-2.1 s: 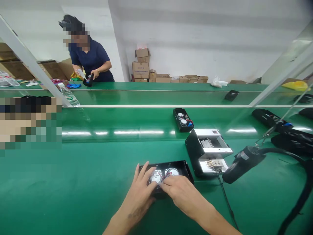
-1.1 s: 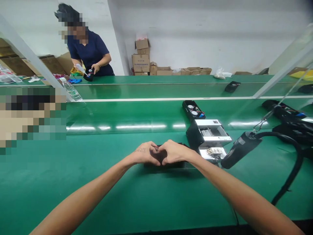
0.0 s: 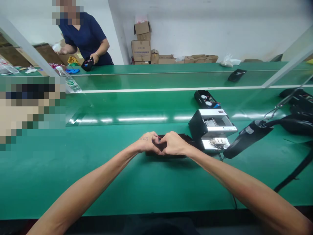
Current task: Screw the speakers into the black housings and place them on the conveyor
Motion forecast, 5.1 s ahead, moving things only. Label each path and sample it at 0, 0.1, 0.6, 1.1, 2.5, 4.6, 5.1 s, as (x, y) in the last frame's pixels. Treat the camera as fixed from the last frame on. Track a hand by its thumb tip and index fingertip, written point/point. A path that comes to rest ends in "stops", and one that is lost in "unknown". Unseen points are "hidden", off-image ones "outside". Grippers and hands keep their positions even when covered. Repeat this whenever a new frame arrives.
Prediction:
black speaker housing: (167, 146) (167, 147) (167, 146) (166, 145) (165, 144) (173, 158) (168, 142)
left hand: (162, 155)/(155, 149) (163, 155)/(156, 148) (162, 153)/(155, 147) (162, 152)/(155, 146) (162, 152)/(156, 145) (162, 172)/(164, 169) (160, 149)/(154, 144)

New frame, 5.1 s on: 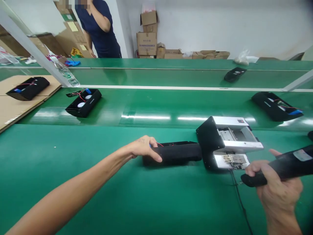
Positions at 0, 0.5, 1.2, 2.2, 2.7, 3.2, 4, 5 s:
black speaker housing: (171, 153) (172, 154) (170, 157) (167, 159) (168, 160) (168, 160) (174, 168) (177, 171)
black electric screwdriver: (284, 167) (288, 167) (288, 167) (288, 167) (288, 167) (288, 167) (288, 167) outside
left hand: (161, 161)/(154, 153) (161, 162)/(154, 153) (162, 164)/(155, 156) (164, 169)/(156, 158) (164, 171)/(157, 161) (163, 169)/(158, 160) (160, 185)/(160, 180) (161, 181)/(164, 182)
right hand: (254, 164)/(270, 152) (238, 169)/(267, 162) (167, 159)/(163, 154) (164, 168)/(167, 164) (164, 169)/(166, 165) (164, 169)/(172, 163) (251, 165)/(267, 158) (243, 184)/(255, 171)

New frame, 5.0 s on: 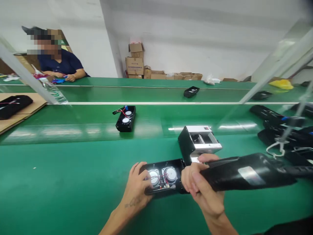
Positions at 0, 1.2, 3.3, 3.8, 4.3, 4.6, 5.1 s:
black speaker housing: (164, 178) (159, 173) (168, 175) (126, 116) (129, 116) stops
black speaker housing: (126, 118) (126, 118) (126, 118) (126, 118) (141, 129) (152, 137) (162, 192)
black electric screwdriver: (240, 174) (170, 182) (223, 171) (226, 160) stops
left hand: (149, 190)/(152, 190) (151, 185)/(157, 180) (160, 181)/(160, 181) (134, 116)/(131, 115) (127, 158)/(131, 153) (121, 167)/(124, 159) (153, 178)/(150, 176)
right hand: (197, 170)/(202, 160) (145, 187)/(153, 177) (197, 167)/(202, 161) unknown

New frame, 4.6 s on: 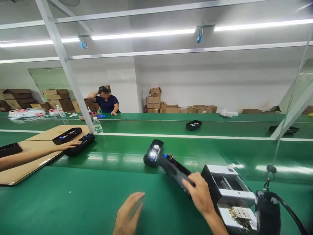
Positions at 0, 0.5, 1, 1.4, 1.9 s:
black speaker housing: (177, 174) (190, 231) (183, 224) (182, 226) (181, 233)
left hand: (141, 205)/(145, 195) (175, 229)/(172, 225) outside/(167, 215) outside/(169, 234) outside
right hand: (184, 178)/(187, 185) outside (184, 222)/(179, 222) outside outside

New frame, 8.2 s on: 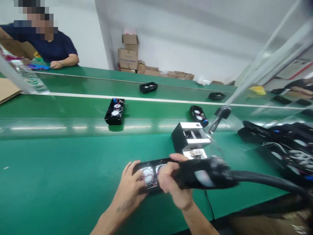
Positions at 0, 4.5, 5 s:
black speaker housing: (156, 176) (101, 110) (101, 110)
black speaker housing: (115, 111) (143, 171) (153, 172)
black electric screwdriver: (201, 175) (218, 157) (218, 157)
left hand: (146, 187)/(150, 186) (148, 177)/(150, 177) (146, 189)/(141, 179)
right hand: (167, 171)/(174, 155) (160, 168)/(144, 160) (141, 159)/(142, 159)

